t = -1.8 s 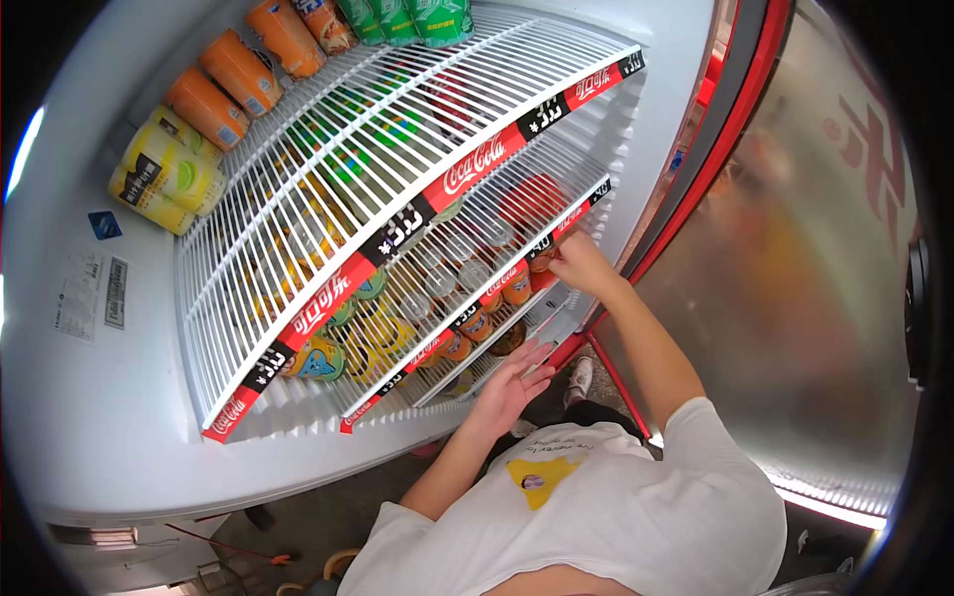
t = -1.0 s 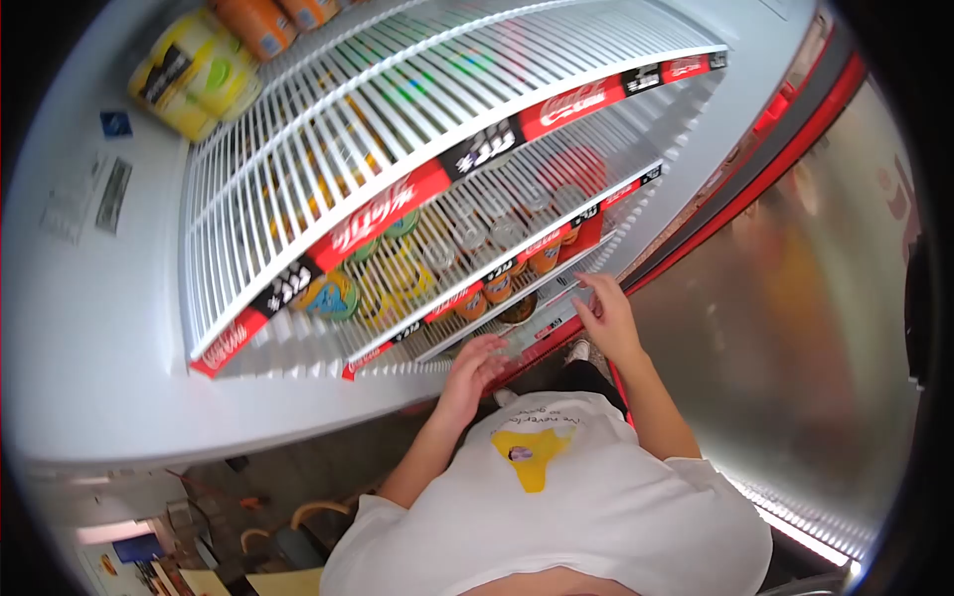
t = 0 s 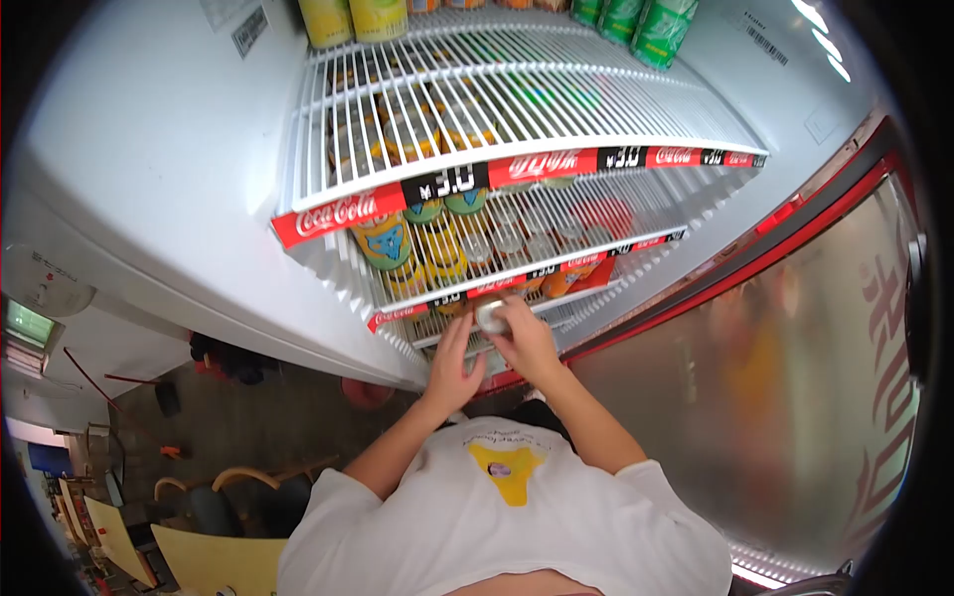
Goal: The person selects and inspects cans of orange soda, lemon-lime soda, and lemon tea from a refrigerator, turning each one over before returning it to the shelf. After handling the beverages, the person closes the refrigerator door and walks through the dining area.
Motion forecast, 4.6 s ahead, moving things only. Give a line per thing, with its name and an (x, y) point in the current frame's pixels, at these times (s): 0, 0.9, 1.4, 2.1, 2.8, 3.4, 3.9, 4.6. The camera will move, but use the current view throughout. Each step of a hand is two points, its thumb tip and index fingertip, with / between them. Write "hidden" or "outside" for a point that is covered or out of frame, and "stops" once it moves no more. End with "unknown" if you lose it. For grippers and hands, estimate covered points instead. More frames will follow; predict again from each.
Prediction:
orange Fanta can: (490, 314) (548, 15) outside outside stops
orange Fanta can: hidden hidden hidden hidden (530, 295) (626, 347) (588, 12) outside
left hand: (481, 357)/(465, 313) (483, 417)/(510, 390) (439, 422)/(447, 397) (454, 405)/(463, 388) (513, 326)/(495, 282) (531, 399)/(568, 368) (477, 405)/(494, 364) (460, 418)/(474, 389)
right hand: (488, 336)/(498, 315) (554, 62)/outside outside (621, 49)/outside (526, 315)/(533, 298) (622, 401)/(707, 391) (605, 23)/outside outside

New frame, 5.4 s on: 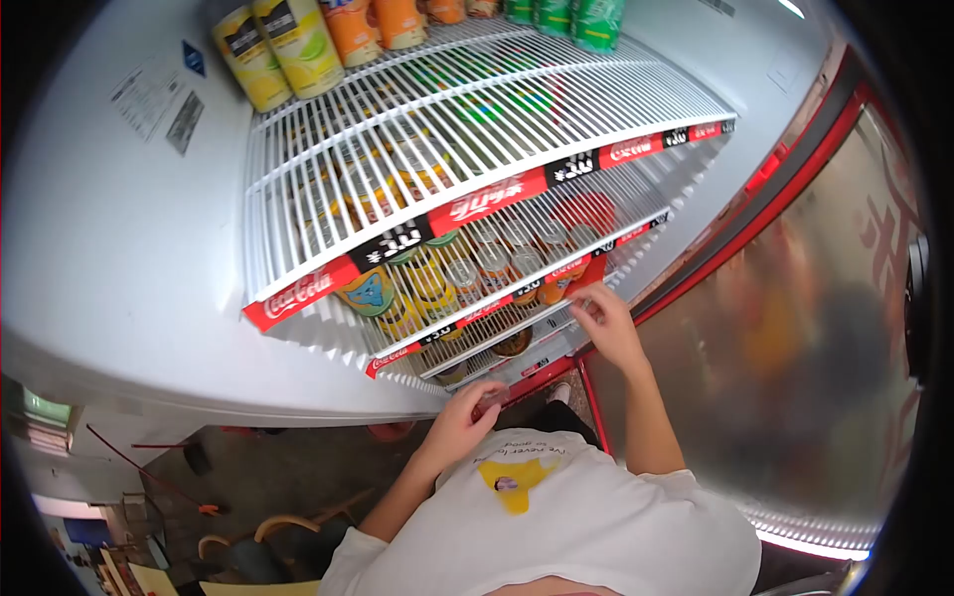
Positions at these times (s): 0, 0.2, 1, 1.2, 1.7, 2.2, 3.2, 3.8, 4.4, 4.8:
orange Fanta can: (555, 286) (555, 286) (643, 326) (725, 257) (522, 6) outside outside stops
orange Fanta can: hidden hidden hidden hidden (573, 264) (573, 264) (573, 264) (590, 269) (723, 285) (594, 32)
left hand: (496, 409)/(500, 386) (528, 362)/(528, 330) (577, 407)/(606, 361) (560, 420)/(588, 382) (470, 432)/(482, 405) (468, 439)/(475, 421) (536, 389)/(541, 365) (588, 326)/(579, 278) (628, 412)/(674, 385) (514, 428)/(527, 391)
right hand: (572, 310)/(574, 300) (574, 289)/(582, 272) (616, 380)/(696, 356) (777, 401)/(847, 305) outside outside (606, 294)/(611, 274) (583, 280)/(603, 268) (722, 374)/(806, 341) (610, 65)/(666, 22)

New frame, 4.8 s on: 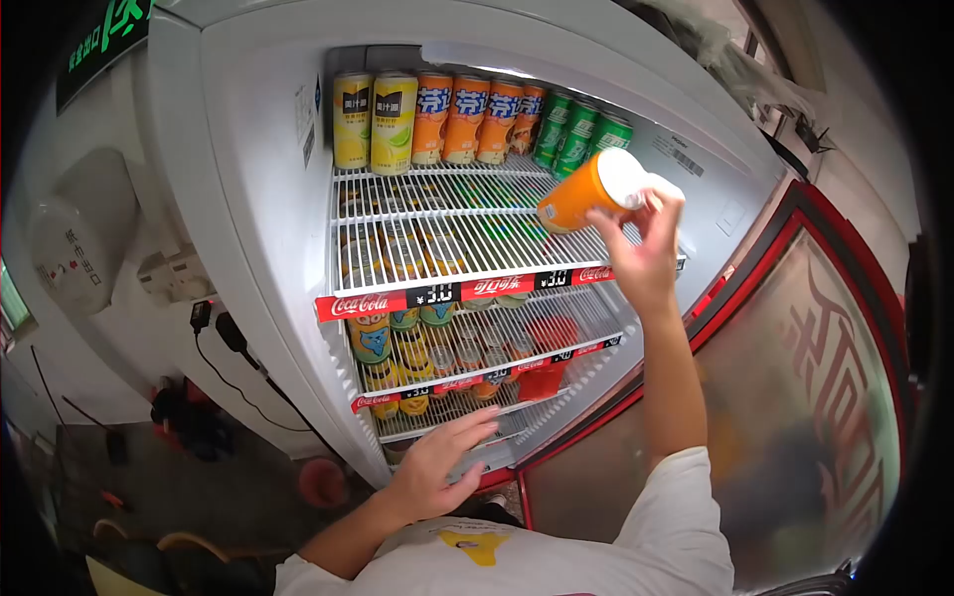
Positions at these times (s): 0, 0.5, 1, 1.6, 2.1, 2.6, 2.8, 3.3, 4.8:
orange Fanta can: (589, 191) (551, 142) (528, 125) stops
orange Fanta can: hidden hidden hidden (495, 373) (495, 381) (511, 404) (534, 406) (560, 229) (461, 131)
left hand: (476, 462)/(495, 426) (427, 486)/(437, 464) (430, 485)/(442, 467) (445, 477)/(455, 461) (494, 414)/(484, 381) (482, 449)/(491, 409) (499, 462)/(522, 432) (527, 428)/(552, 378) (540, 467)/(548, 455)
right hand: (591, 216)/(632, 190) (554, 128)/(567, 95) (533, 121)/(538, 87) (528, 432)/(517, 420) (492, 394)/(505, 372) (498, 421)/(524, 416) (527, 431)/(565, 424) (554, 271)/(633, 254) (656, 350)/(626, 309)

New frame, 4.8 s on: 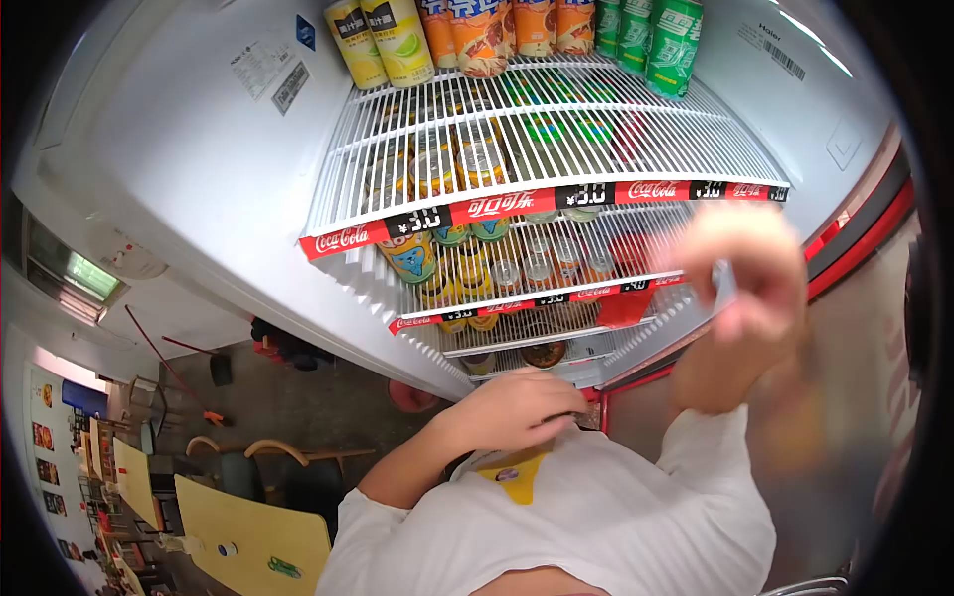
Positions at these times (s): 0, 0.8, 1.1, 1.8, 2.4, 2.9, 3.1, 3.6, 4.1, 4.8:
orange Fanta can: hidden hidden (546, 315) (660, 351) (601, 74) (542, 30) (528, 24) stops
orange Fanta can: hidden hidden hidden hidden hidden hidden hidden hidden (596, 301) (598, 335)
left hand: (568, 424)/(583, 410) (537, 342)/(524, 305) (535, 355)/(525, 311) (592, 408)/(639, 409) (601, 197)/(564, 56) (589, 271)/(626, 167) (588, 309)/(639, 239) (507, 400)/(520, 389) (546, 401)/(555, 390) (559, 402)/(576, 352)
right hand: (696, 336)/(663, 257) (540, 313)/(549, 295) (539, 320)/(548, 305) (673, 405)/(728, 393) (615, 106)/(657, 26) outside outside (674, 415)/(655, 399) (592, 296)/(607, 288) (599, 356)/(627, 341)

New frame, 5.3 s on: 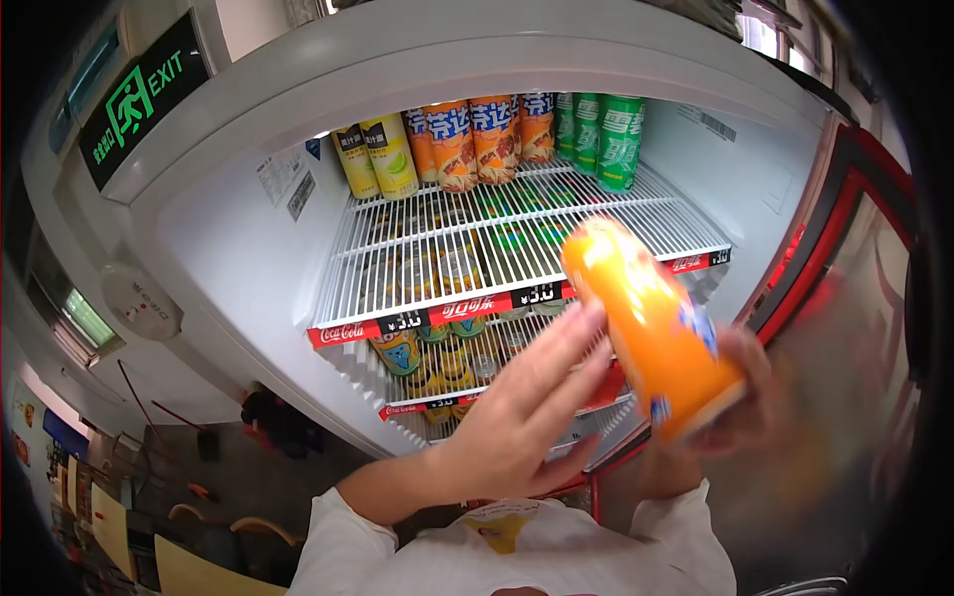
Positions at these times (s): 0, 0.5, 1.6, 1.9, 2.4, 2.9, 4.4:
orange Fanta can: (651, 328) (556, 165) (531, 137) stops
orange Fanta can: hidden hidden hidden hidden (513, 404) (576, 437) (474, 149)
left hand: (590, 429)/(613, 342) (553, 451)/(587, 412) (491, 476)/(499, 461) (493, 451)/(482, 414) (501, 441)/(482, 402) (502, 478)/(528, 453) (498, 483)/(512, 471)
right hand: (657, 406)/(691, 387) (554, 152)/(559, 108) (609, 514)/(566, 510) (515, 405)/(515, 394) (495, 405)/(504, 389) (561, 457)/(621, 429) (646, 452)/(606, 436)

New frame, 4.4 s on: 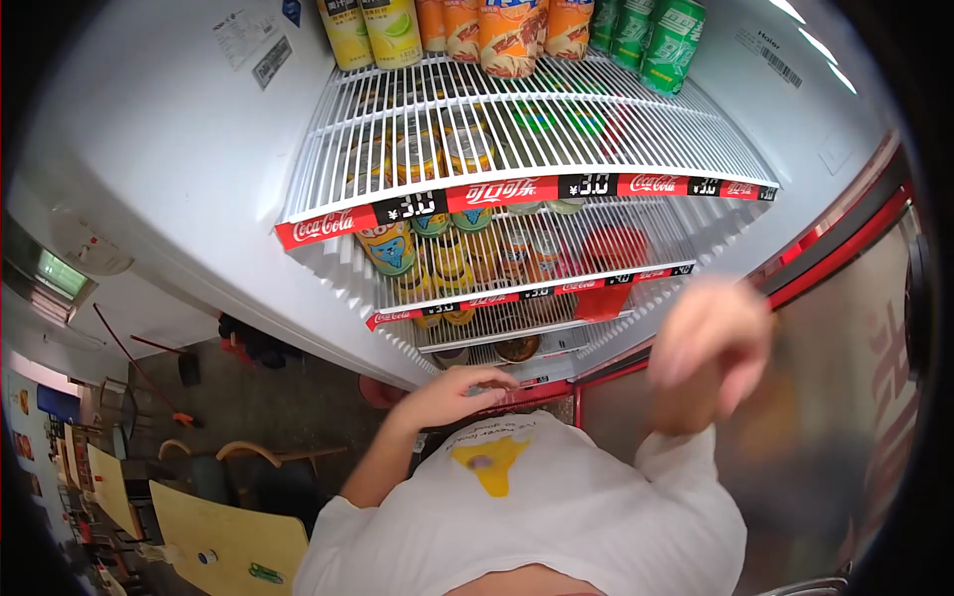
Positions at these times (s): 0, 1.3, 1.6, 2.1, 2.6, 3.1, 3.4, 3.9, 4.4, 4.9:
orange Fanta can: hidden (565, 354) (651, 349) (656, 49) (596, 22) (578, 16) stops
orange Fanta can: hidden hidden hidden hidden hidden hidden hidden hidden (522, 266) (565, 363)
left hand: (503, 406)/(517, 391) (529, 400)/(545, 360) (593, 402)/(633, 421) (651, 269)/(660, 146) (625, 355)/(668, 251) (535, 420)/(588, 373) (486, 396)/(500, 366) (491, 347)/(478, 308) (517, 350)/(506, 301) (530, 416)/(538, 348)
right hand: (714, 407)/(676, 384) (543, 371)/(577, 349) (630, 391)/(714, 401) (681, 65)/(680, 22) (600, 2)/outside (608, 48)/(640, 13) (656, 449)/(630, 453) (529, 314)/(535, 294) (512, 266)/(523, 246) (556, 388)/(582, 347)

